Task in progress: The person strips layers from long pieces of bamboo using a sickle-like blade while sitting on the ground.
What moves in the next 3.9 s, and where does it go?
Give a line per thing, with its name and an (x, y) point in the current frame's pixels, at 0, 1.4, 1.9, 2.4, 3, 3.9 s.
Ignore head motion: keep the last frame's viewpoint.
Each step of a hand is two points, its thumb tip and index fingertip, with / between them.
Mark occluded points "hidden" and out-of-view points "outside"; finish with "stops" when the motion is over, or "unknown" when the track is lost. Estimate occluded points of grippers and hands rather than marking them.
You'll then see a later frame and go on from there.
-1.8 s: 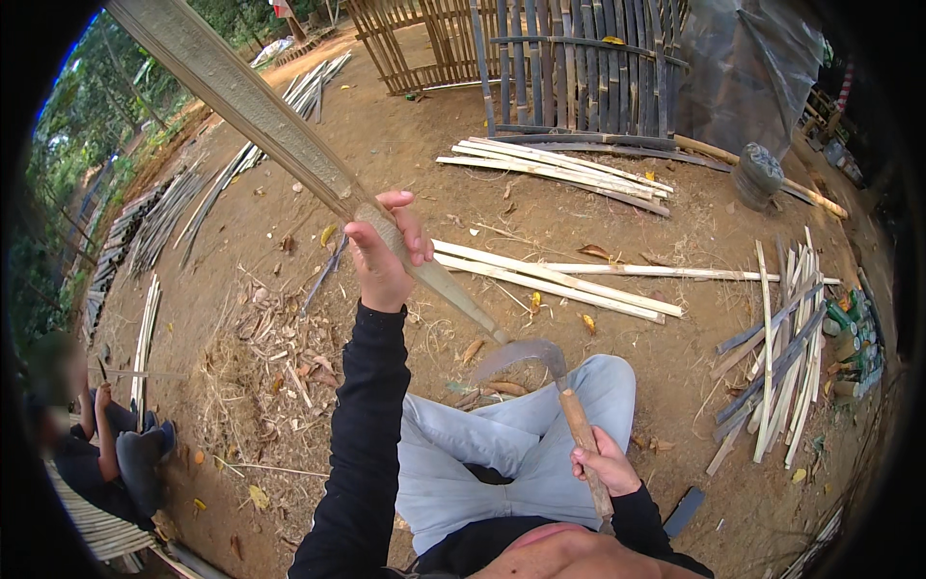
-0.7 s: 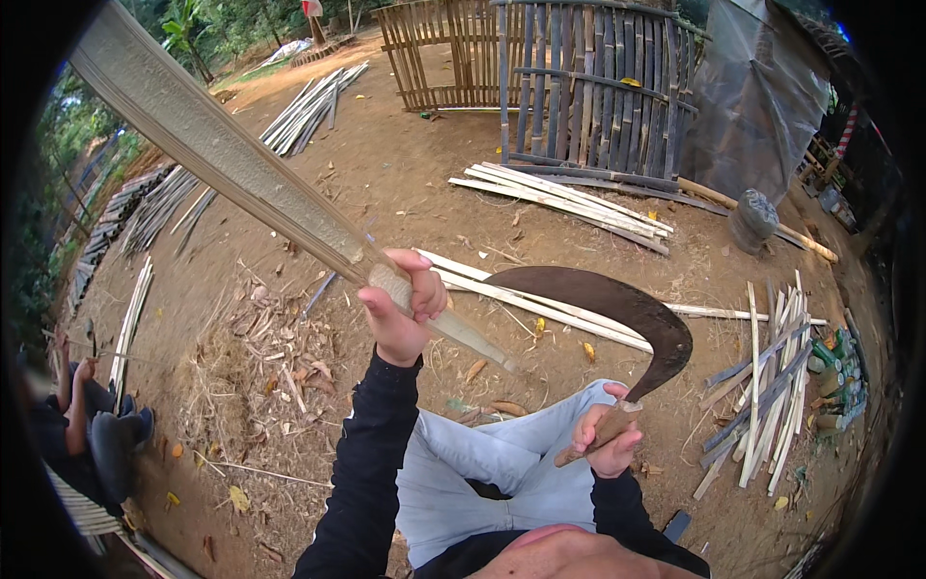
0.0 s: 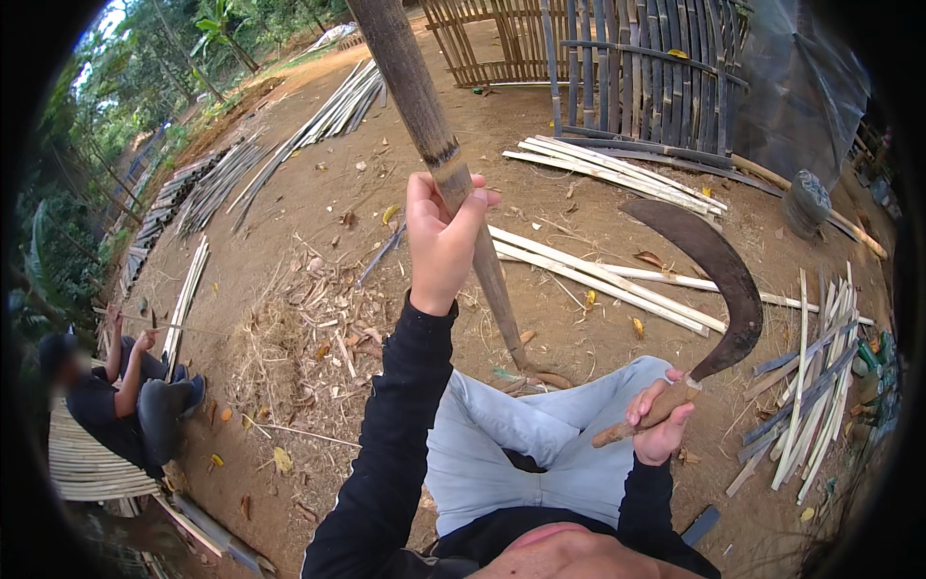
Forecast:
long split bamboo strip: (451, 177) (494, 227) (423, 291) (447, 290) (459, 316) (465, 308)
curved sickle with wooden handle: (709, 365) (595, 354) (546, 388) (507, 372) (502, 394) (520, 363)
left hand: (481, 184)/(463, 179) (437, 214)/(534, 225) (340, 292)/(418, 287) (355, 300)/(434, 282) (359, 319)/(426, 311) (352, 307)/(423, 292)
right hand: (694, 410)/(670, 370) (581, 371)/(577, 363) (555, 416)/(531, 407) (534, 403)/(511, 410) (532, 410)/(518, 425) (536, 378)/(525, 387)

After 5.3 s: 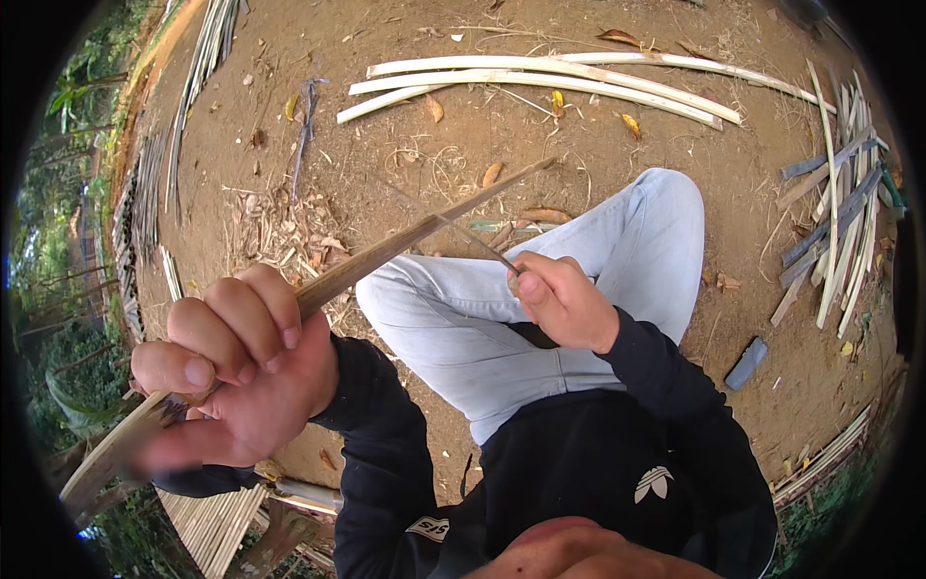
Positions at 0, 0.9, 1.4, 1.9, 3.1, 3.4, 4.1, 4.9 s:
long split bamboo strip: (304, 301) (263, 283) (250, 269) (142, 65) (352, 277) (339, 276) (344, 292) (335, 287)
curved sickle with wooden handle: (499, 258) (521, 213) (490, 244) (552, 180) (472, 238) (462, 241) (486, 229) (498, 207)
left hand: (156, 472)/(197, 382) (133, 420)/(167, 337) (134, 369)/(167, 298) (121, 87)/(163, 43) (120, 526)/(194, 414) (124, 512)/(187, 414) (138, 493)/(203, 432) (131, 486)/(190, 424)
right hand: (526, 270)/(532, 291) (516, 236)/(525, 255) (497, 244)/(508, 262) (561, 189)/(547, 212) (496, 282)/(489, 291) (485, 283)/(488, 292) (489, 271)/(499, 280) (502, 231)/(512, 253)

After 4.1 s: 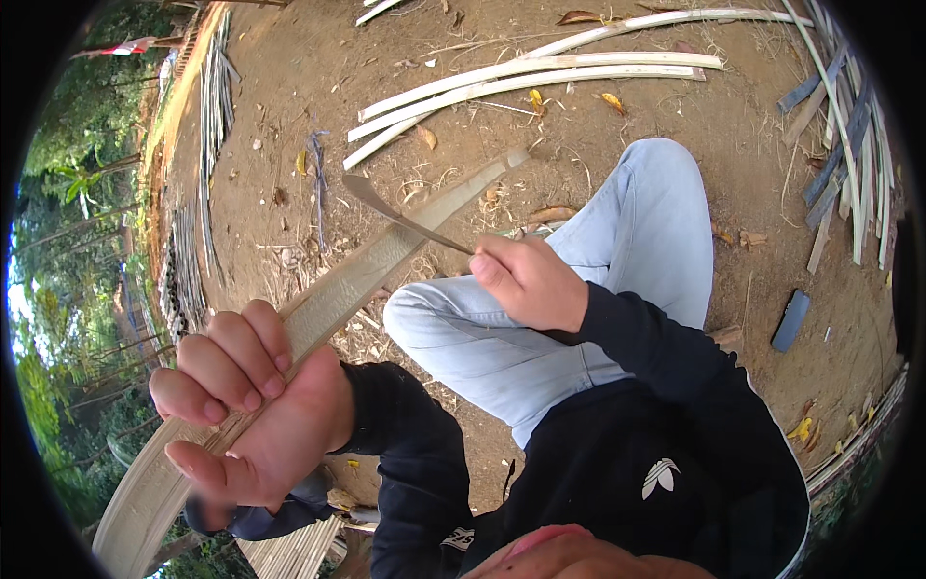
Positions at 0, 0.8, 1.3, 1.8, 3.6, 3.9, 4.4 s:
long split bamboo strip: (301, 327) (299, 324) (296, 330) (303, 339) (293, 333) (280, 339) (288, 333)
curved sickle with wooden handle: (456, 246) (473, 221) (447, 251) (449, 284) (490, 194) (508, 191) (496, 206)
left hand: (173, 457)/(219, 425) (170, 455)/(212, 422) (196, 481)/(222, 432) (218, 515)/(228, 442) (206, 472)/(227, 427) (190, 462)/(220, 411) (196, 471)/(200, 373)
right hand: (461, 284)/(482, 289) (478, 243)/(500, 260) (472, 273)/(489, 282) (485, 304)/(497, 299) (499, 204)/(517, 224) (507, 200)/(521, 230) (492, 221)/(506, 239)

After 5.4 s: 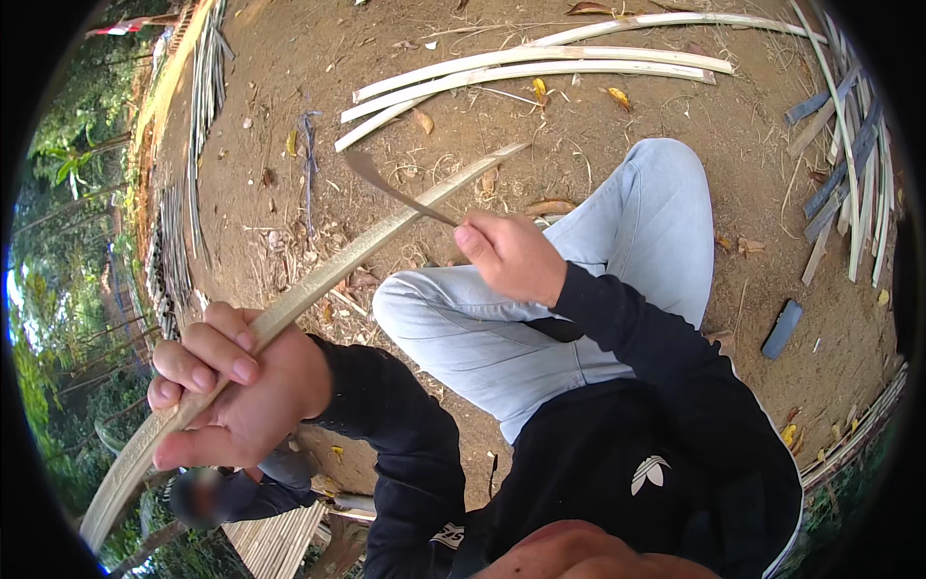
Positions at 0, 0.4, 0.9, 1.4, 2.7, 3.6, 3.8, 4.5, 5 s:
long split bamboo strip: (272, 321) (287, 327) (303, 342) (293, 315) (305, 332) (302, 341) (311, 348) (332, 359) (349, 373)
curved sickle with wooden handle: (449, 221) (471, 194) (482, 212) (464, 249) (474, 229) (468, 233) (475, 231) (455, 307) (493, 255)
left hand: (159, 475)/(183, 398) (195, 473)/(215, 418) (214, 508)/(228, 436) (187, 500)/(208, 422) (223, 530)/(233, 442) (213, 524)/(228, 441) (220, 522)/(243, 450) (274, 488)/(266, 467) (242, 534)/(279, 481)
right hand: (463, 229)/(475, 244) (476, 218)/(498, 235) (490, 212)/(506, 234) (484, 262)/(497, 266) (483, 253)/(499, 264) (483, 249)/(496, 261) (487, 254)/(506, 265) (490, 290)/(506, 296) (512, 281)/(529, 297)

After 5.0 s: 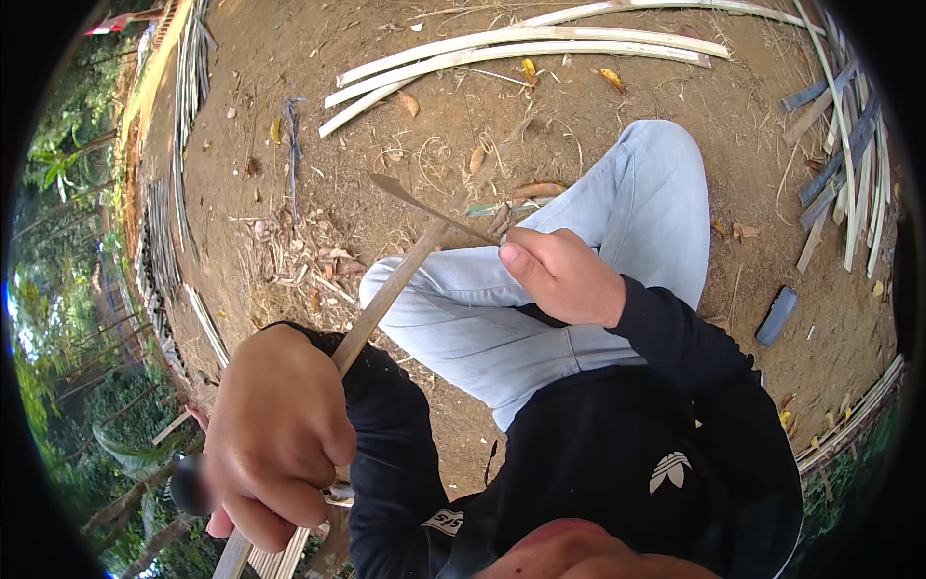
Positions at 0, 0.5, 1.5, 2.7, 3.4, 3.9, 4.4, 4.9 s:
long split bamboo strip: (333, 368) (318, 359) (279, 331) (326, 371) (335, 398) (309, 382) (393, 403) (405, 399)
curved sickle with wooden handle: (483, 239) (468, 249) (459, 197) (519, 130) (524, 110) (650, 34) (540, 123) (526, 125)
left hand: (231, 542)/(264, 485) (222, 516)/(256, 463) (197, 494)/(215, 433) (254, 514)/(284, 479) (305, 502)/(312, 475) (260, 483)/(288, 455) (330, 557)/(365, 502) (340, 554)/(366, 507)
right hand: (504, 265)/(522, 283) (491, 257)/(512, 272) (471, 213)/(492, 228) (485, 153)/(506, 157) (491, 139)/(512, 124) (613, 32)/(633, 34) (517, 153)/(532, 143) (511, 160)/(524, 144)

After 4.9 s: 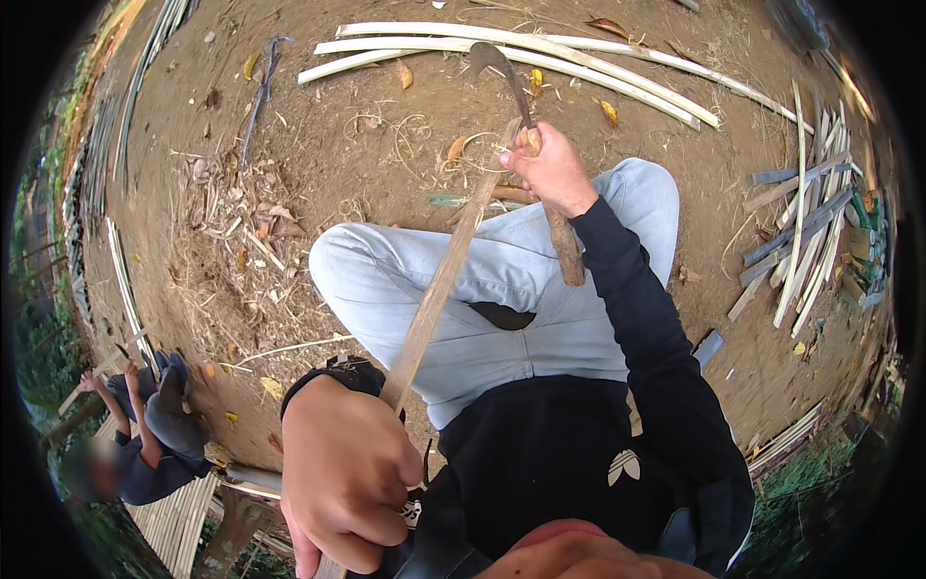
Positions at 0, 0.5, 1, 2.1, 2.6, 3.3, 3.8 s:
long split bamboo strip: (394, 388) (388, 394) (369, 397) (392, 402) (383, 402) (313, 376) (219, 326)
curved sickle with wooden handle: (530, 127) (531, 121) (577, 97) (499, 165) (514, 149) (606, 71) (755, 147)
left hand: outside/(344, 520) (312, 568)/(343, 506) (300, 554)/(326, 489) (329, 576)/(359, 506) (321, 575)/(353, 504) (240, 515)/(267, 462) (174, 470)/(187, 397)
right hand: (504, 155)/(521, 144) (508, 153)/(522, 139) (544, 125)/(561, 116) (472, 211)/(490, 188) (484, 187)/(500, 167) (577, 89)/(591, 83) (755, 122)/(746, 131)

